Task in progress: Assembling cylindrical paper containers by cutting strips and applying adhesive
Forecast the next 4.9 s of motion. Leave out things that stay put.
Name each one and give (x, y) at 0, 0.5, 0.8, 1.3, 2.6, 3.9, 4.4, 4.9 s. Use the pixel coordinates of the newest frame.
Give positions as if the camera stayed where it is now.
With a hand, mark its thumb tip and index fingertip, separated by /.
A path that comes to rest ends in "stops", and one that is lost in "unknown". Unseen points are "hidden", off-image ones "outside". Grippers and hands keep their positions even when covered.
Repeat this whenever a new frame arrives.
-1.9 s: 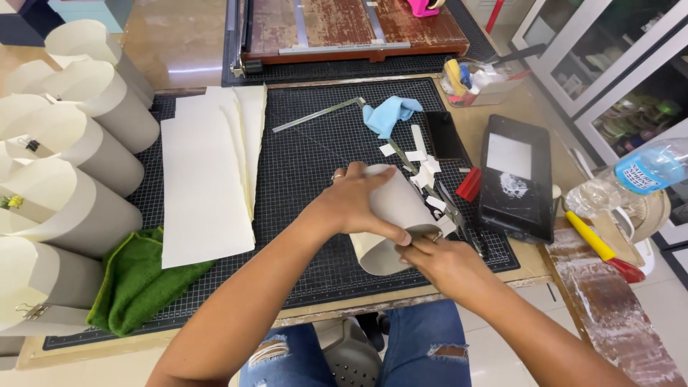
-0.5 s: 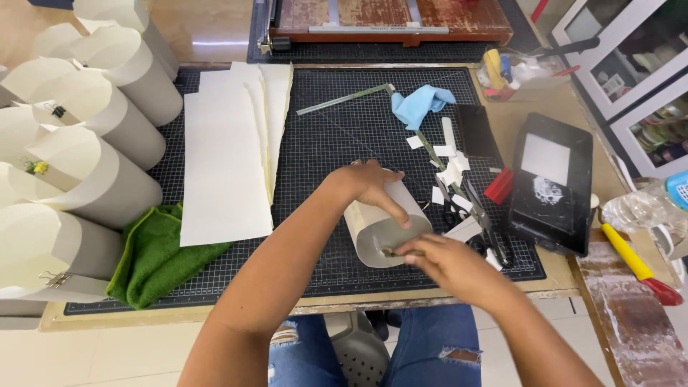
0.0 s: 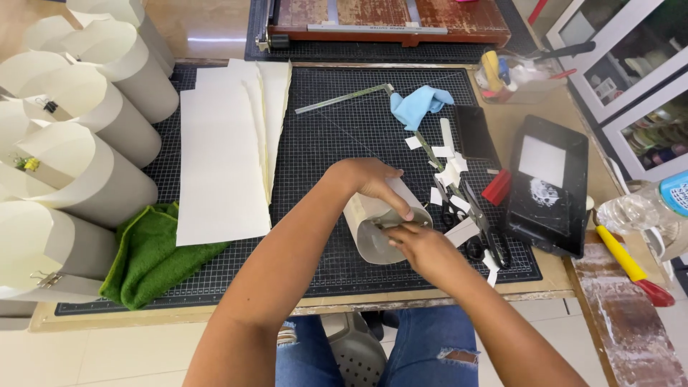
gray cardboard cylinder: (387, 218) (387, 221) (389, 218) (389, 218) (379, 217) (370, 215) (366, 215) (361, 215)
thin glue brush: (396, 229) (396, 233) (414, 252) (397, 238) (396, 242) (376, 232) (364, 233) (365, 246)
left hand: (413, 219)/(400, 173) (412, 229)/(403, 176) (416, 225)/(403, 175) (415, 226)/(403, 175) (398, 224)/(395, 172) (374, 220)/(375, 169) (366, 222)/(366, 168) (354, 223)/(358, 168)
right hand: (398, 246)/(386, 238) (399, 249)/(387, 241) (415, 261)/(400, 252) (401, 253)/(390, 243) (399, 253)/(387, 243) (379, 246)/(368, 232) (362, 238)/(355, 227) (365, 251)/(356, 240)

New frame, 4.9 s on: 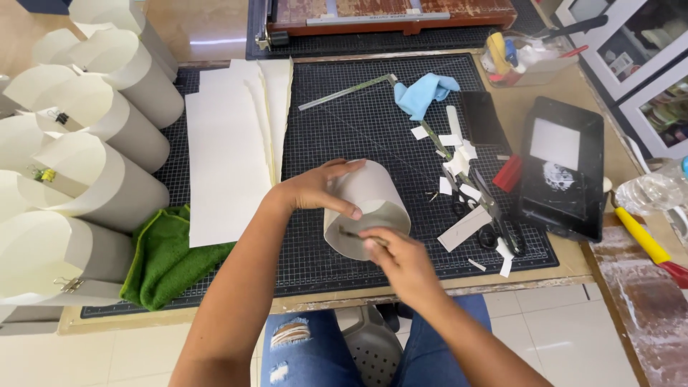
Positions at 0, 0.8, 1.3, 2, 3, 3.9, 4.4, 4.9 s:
gray cardboard cylinder: (365, 209) (361, 209) (357, 206) (393, 186) (417, 182) (417, 185) (407, 184) (414, 183)
thin glue brush: (372, 240) (369, 237) (374, 249) (571, 179) (450, 250) (422, 232) (424, 246) (417, 225)
left hand: (359, 218)/(361, 161) (349, 220)/(351, 163) (337, 215)/(343, 162) (366, 212)/(346, 157) (399, 223)/(372, 140) (396, 244)/(367, 147) (381, 231)/(356, 146) (384, 236)/(359, 148)
right hand: (372, 244)/(362, 234) (367, 241)/(357, 232) (379, 255)/(365, 245) (570, 177)/(566, 172) (461, 264)/(444, 240) (421, 238)/(408, 224) (429, 253)/(414, 237) (418, 236)/(403, 218)

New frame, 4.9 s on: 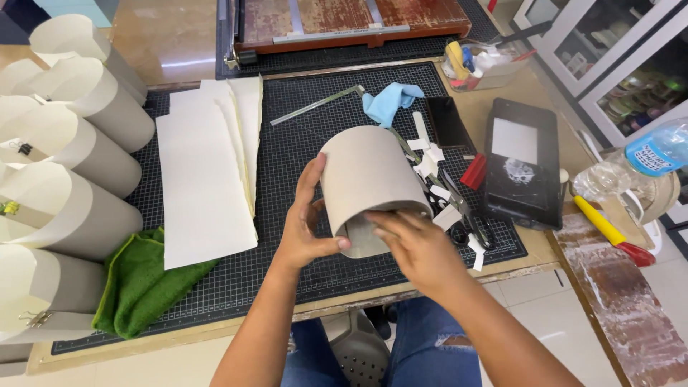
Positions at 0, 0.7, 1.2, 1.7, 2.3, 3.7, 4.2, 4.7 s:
gray cardboard cylinder: (373, 189) (356, 177) (361, 175) (361, 175) (363, 176) (359, 184) (356, 182) (351, 177)
thin glue brush: (382, 229) (544, 160) (543, 171) (571, 177) (410, 246) (376, 237) (375, 231) (379, 238)
left hand: (348, 241)/(320, 160) (334, 218)/(300, 158) (339, 220)/(305, 159) (342, 222)/(301, 156) (346, 237)/(302, 155) (337, 250)/(296, 160) (334, 249)/(291, 159) (327, 245)/(285, 156)
right hand: (383, 240)/(369, 223) (543, 162)/(541, 157) (542, 173)/(537, 167) (595, 188)/(589, 183) (418, 257)/(399, 237) (383, 249)/(365, 226) (382, 245)/(368, 219) (404, 265)/(384, 239)

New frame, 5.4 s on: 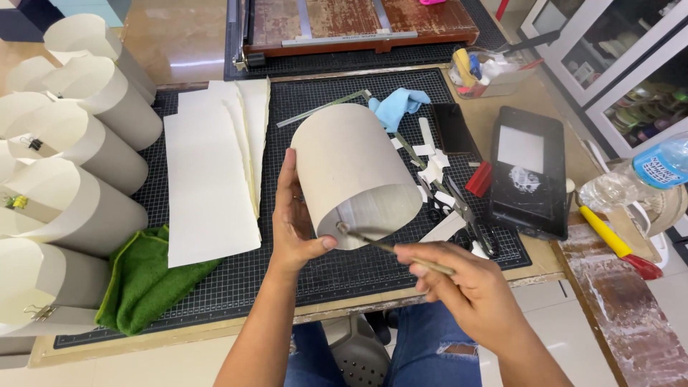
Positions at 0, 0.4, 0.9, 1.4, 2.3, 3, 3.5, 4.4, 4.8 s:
gray cardboard cylinder: (355, 175) (369, 179) (365, 179) (353, 178) (373, 182) (375, 187) (362, 184) (368, 189) (364, 190)
thin glue brush: (396, 250) (388, 234) (383, 225) (401, 270) (391, 238) (391, 226) (393, 254) (400, 256) (392, 257)
left hand: (330, 241)/(289, 152) (355, 253)/(306, 153) (352, 251)/(305, 152) (332, 239)/(291, 155) (361, 253)/(316, 155) (368, 248)/(321, 158) (351, 236)/(315, 157) (358, 243)/(319, 158) (353, 238)/(320, 159)
right hand: (423, 275)/(401, 252) (392, 238)/(374, 222) (397, 238)/(379, 220) (423, 284)/(399, 262) (397, 248)/(379, 232) (394, 226)/(381, 212) (413, 265)/(389, 252) (414, 264)/(394, 250) (408, 266)/(387, 253)

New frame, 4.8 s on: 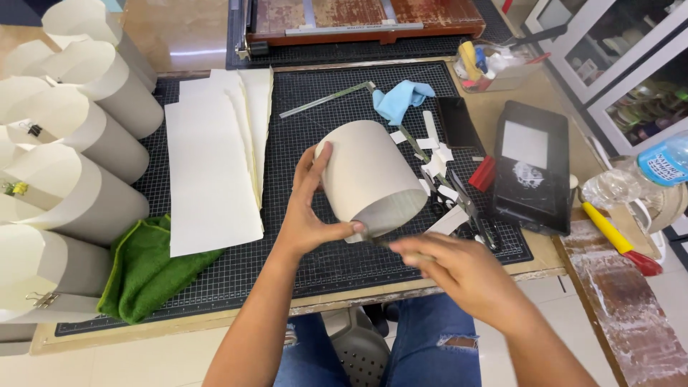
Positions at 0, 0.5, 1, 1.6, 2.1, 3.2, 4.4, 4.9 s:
gray cardboard cylinder: (370, 181) (366, 192) (359, 220) (358, 218) (360, 218) (371, 214) stops
thin glue brush: (398, 248) (404, 256) (387, 254) (364, 242) (368, 243) (383, 228) (387, 257) (407, 266)
left hand: (359, 229)/(326, 149) (360, 237)/(324, 159) (351, 250)/(332, 185) (351, 251)/(331, 184) (353, 249)/(334, 183) (369, 232)/(356, 174) (372, 240)/(362, 177) (371, 241)/(364, 176)
right hand: (413, 257)/(392, 244) (419, 262)/(395, 247) (393, 259)/(379, 246) (369, 248)/(357, 240) (376, 253)/(363, 243) (378, 238)/(377, 235) (399, 265)/(385, 258) (412, 270)/(397, 260)

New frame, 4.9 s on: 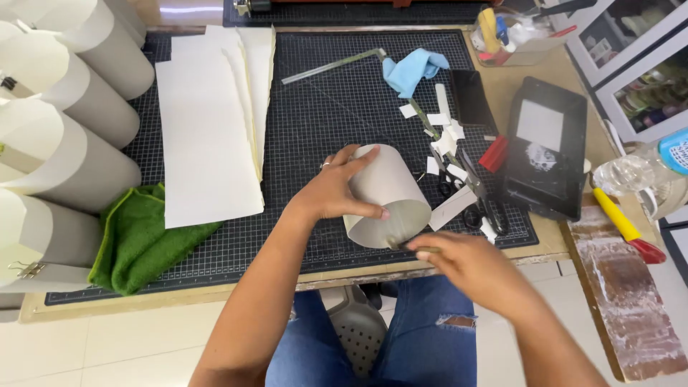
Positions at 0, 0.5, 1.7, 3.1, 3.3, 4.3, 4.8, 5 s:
gray cardboard cylinder: (385, 196) (382, 197) (379, 198) (399, 196) (400, 196) (401, 191) stops
thin glue brush: (417, 248) (418, 245) (409, 269) (423, 238) (438, 231) (423, 233) (414, 213) (416, 216)
left hand: (382, 221)/(374, 152) (380, 222)/(374, 152) (369, 225)/(363, 156) (410, 218)/(392, 153) (411, 217)/(392, 153) (420, 205)/(402, 147) (425, 203)/(407, 146) (427, 202)/(409, 146)
right hand: (423, 252)/(406, 242) (424, 255)/(408, 241) (426, 281)/(412, 262) (430, 237)/(427, 234) (438, 234)/(435, 229) (437, 247)/(422, 237) (424, 229)/(411, 221) (428, 237)/(417, 229)

